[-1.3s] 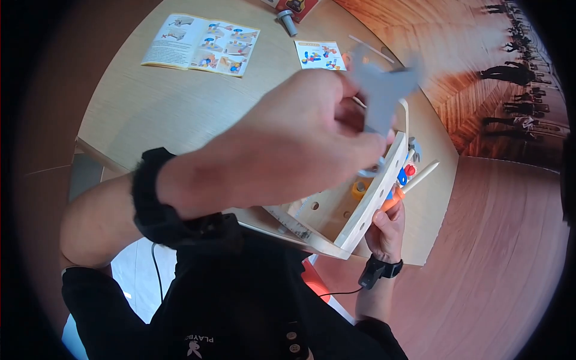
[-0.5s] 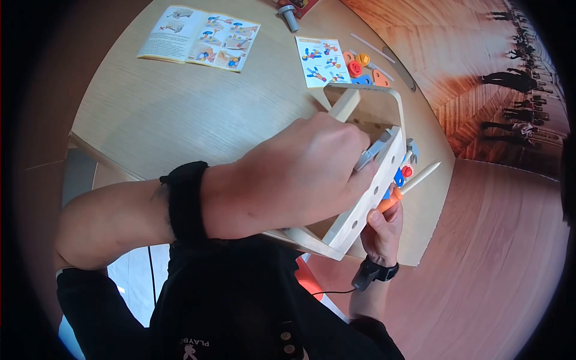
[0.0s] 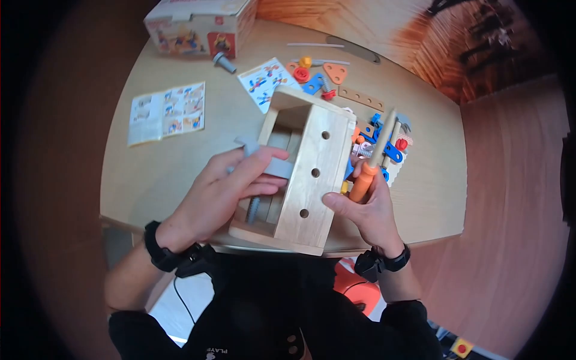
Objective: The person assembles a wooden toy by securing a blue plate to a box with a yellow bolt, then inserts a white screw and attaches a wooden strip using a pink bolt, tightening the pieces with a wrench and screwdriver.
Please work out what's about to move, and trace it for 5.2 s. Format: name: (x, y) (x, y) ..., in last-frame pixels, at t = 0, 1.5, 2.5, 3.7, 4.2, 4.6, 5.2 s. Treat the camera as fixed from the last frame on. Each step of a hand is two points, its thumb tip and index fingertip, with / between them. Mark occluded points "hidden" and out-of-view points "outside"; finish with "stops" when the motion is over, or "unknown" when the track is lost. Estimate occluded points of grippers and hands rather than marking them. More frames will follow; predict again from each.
wooden toolbox: (301, 171) (327, 182) (329, 181) (325, 175) (322, 175) (323, 177) (337, 177)
gray toy wrench: (272, 165) (277, 153) (301, 124) (292, 127) (291, 123) (293, 123) (288, 134)
orange-handled toy screwdriver: (373, 162) (371, 204) (371, 199) (378, 185) (378, 190) (372, 181) (380, 171)
yellow bolt: (346, 187) (357, 187) (349, 186) (355, 179) (356, 180) (362, 182) (367, 182)
blue three-hole plate: (348, 169) (362, 192) (364, 194) (362, 183) (359, 184) (359, 185) (374, 190)
left hand: (264, 149)/(284, 157) (302, 179)/(299, 179) (305, 177)/(303, 173) (299, 172)/(300, 170) (299, 173)/(298, 169) (304, 183)/(299, 171) (294, 160)/(299, 166)
right hand: (326, 198)/(351, 173) (379, 212)/(376, 205) (384, 201)/(378, 200) (387, 197)/(386, 183) (387, 199)/(385, 186) (384, 189)/(377, 182) (360, 195)/(370, 172)

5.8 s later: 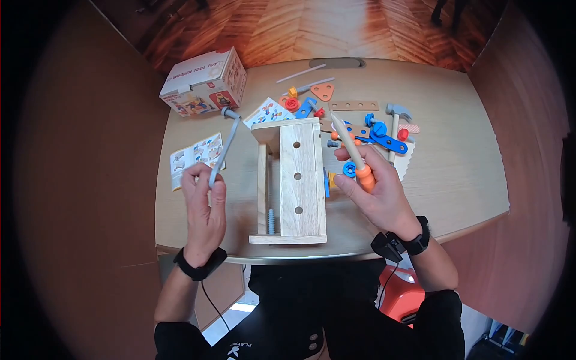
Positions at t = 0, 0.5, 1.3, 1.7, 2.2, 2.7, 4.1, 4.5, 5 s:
gray toy wrench: (224, 151) (258, 196) (278, 227) (279, 226) (277, 195) (262, 189) (273, 211) (279, 225) (280, 226)
orange-handled toy screwdriver: (356, 157) (364, 160) (364, 166) (354, 179) (360, 178) (358, 177) (365, 185) stops
left hand: (222, 180)/(224, 180) (255, 159)/(264, 164) (296, 164)/(312, 176) (292, 160)/(309, 171) (276, 166)/(295, 168) (256, 161)/(270, 168) (271, 215)/(299, 172) (290, 181)/(304, 175) (296, 183)/(305, 173)
right hand: (337, 181)/(340, 155) (347, 180)/(347, 162) (355, 183)/(353, 167) (348, 195)/(352, 176) (355, 192)/(355, 177) (354, 193)/(353, 178) (373, 191)/(372, 180) stops

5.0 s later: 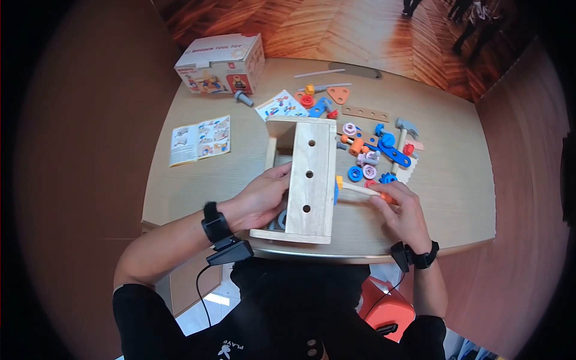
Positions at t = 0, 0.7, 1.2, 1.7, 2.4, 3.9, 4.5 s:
wooden toolbox: (302, 178) (300, 181) (299, 185) (299, 186) (301, 191) stops
orange-handled toy screwdriver: (369, 192) (368, 191) (368, 194) (369, 195) (362, 204) (364, 209) (374, 212)
yellow bolt: (339, 184) (338, 183) (337, 188) (337, 189) (332, 195) (334, 194) (341, 197)
left hand: (306, 177)/(315, 169) (303, 179)/(310, 161) (301, 188)/(311, 183) (289, 184)/(303, 189) (296, 172)/(309, 184) (294, 169)/(307, 182) (298, 171)/(312, 186)
right hand: (375, 199)/(374, 188) (374, 199)/(373, 188) (373, 202)/(373, 191) (376, 203)/(375, 191) (372, 210)/(371, 205) (372, 215)/(371, 216) (380, 218)/(384, 211)

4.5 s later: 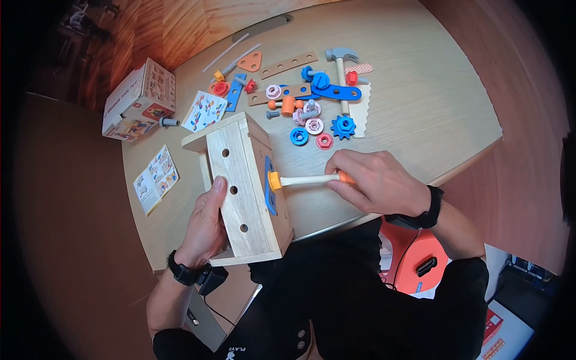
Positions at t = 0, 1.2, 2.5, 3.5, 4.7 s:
orange-handled toy screwdriver: (324, 178) (311, 178) (281, 161) stops
yellow bolt: (275, 181) (269, 176) stops
blue three-hole plate: (269, 187) (261, 183) (262, 184) (262, 180) (261, 178)
left hand: (217, 177)/(247, 179) (215, 175)/(240, 175) (213, 175)/(239, 175) (202, 168)/(239, 168) (234, 200)/(241, 189)
right hand: (334, 182)/(337, 171) (324, 177)/(312, 168) (269, 188)/(284, 191) (265, 187)/(276, 187) (265, 181)/(267, 176)

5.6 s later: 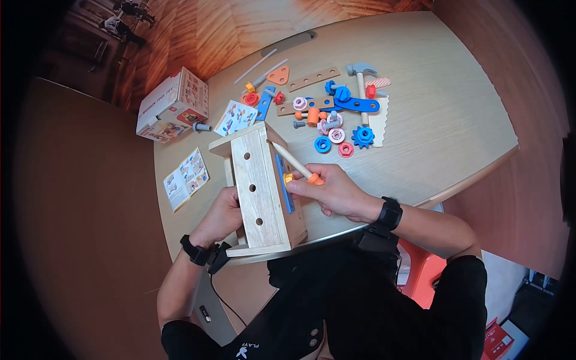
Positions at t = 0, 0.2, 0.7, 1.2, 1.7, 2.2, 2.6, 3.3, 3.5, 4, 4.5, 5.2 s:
wooden toolbox: (260, 189) (259, 189) (259, 190) (274, 182) (285, 176) (262, 187) (259, 190) (257, 189) (255, 189) (257, 189) (258, 190) (262, 188)
gray toy wrench: hidden hidden (231, 230) (225, 233) (199, 221) (224, 214) (235, 224) (236, 224) (230, 222) (233, 228) (240, 227) (250, 233)
left hand: (262, 206)/(268, 194) (265, 210)/(271, 196) (220, 202)/(221, 192) (235, 236)/(232, 226) (214, 230)/(214, 209) (241, 227)/(262, 188) (244, 235)/(266, 196) (239, 238)/(255, 194) (236, 239)/(255, 193) (247, 200)/(265, 196) (253, 183)/(271, 183) (252, 183)/(268, 175)
right hand: (289, 184)/(289, 184) (289, 184)/(290, 182) (290, 185)/(292, 179) (300, 181)/(299, 177) (302, 179)/(303, 177) (295, 182)/(298, 176) (291, 182)/(295, 181) (288, 184)/(294, 186) (289, 184)/(292, 183) (291, 184)/(295, 182) (288, 178)/(295, 183) (308, 165)/(307, 173)

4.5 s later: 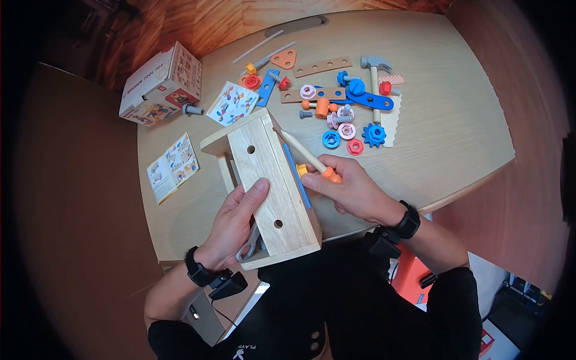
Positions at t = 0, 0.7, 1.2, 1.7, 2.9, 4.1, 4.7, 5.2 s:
wooden toolbox: (265, 189) (270, 187) (271, 189) (268, 189) (266, 189) (259, 185) (253, 189) (253, 189)
gray toy wrench: (252, 238) (264, 245) (271, 241) (271, 238) (232, 253) (292, 261) (220, 292) (216, 298)
orange-handled toy screwdriver: (313, 160) (321, 156) (345, 161) (337, 159) (342, 194) (336, 181) (427, 132) (425, 136)
yellow bolt: (301, 170) (303, 171) (316, 167) (309, 165) (300, 170) (256, 195) (257, 206) (257, 206)
blue three-hole plate: (296, 176) (296, 174) (292, 176) (289, 175) (295, 174) (257, 194) (259, 204) (259, 204)
left hand: (261, 183)/(278, 182) (259, 181)/(275, 171) (255, 180)/(269, 170) (253, 180)/(267, 172) (257, 217)/(266, 201) (299, 220)/(301, 211) (229, 259)/(261, 262) (227, 267)/(239, 255)
right hand: (303, 178)/(306, 181) (326, 164)/(319, 172) (360, 162)/(357, 152) (352, 161)/(348, 154) (328, 211)/(327, 209) (342, 224)/(334, 193) (421, 150)/(423, 137) (429, 140)/(444, 118)

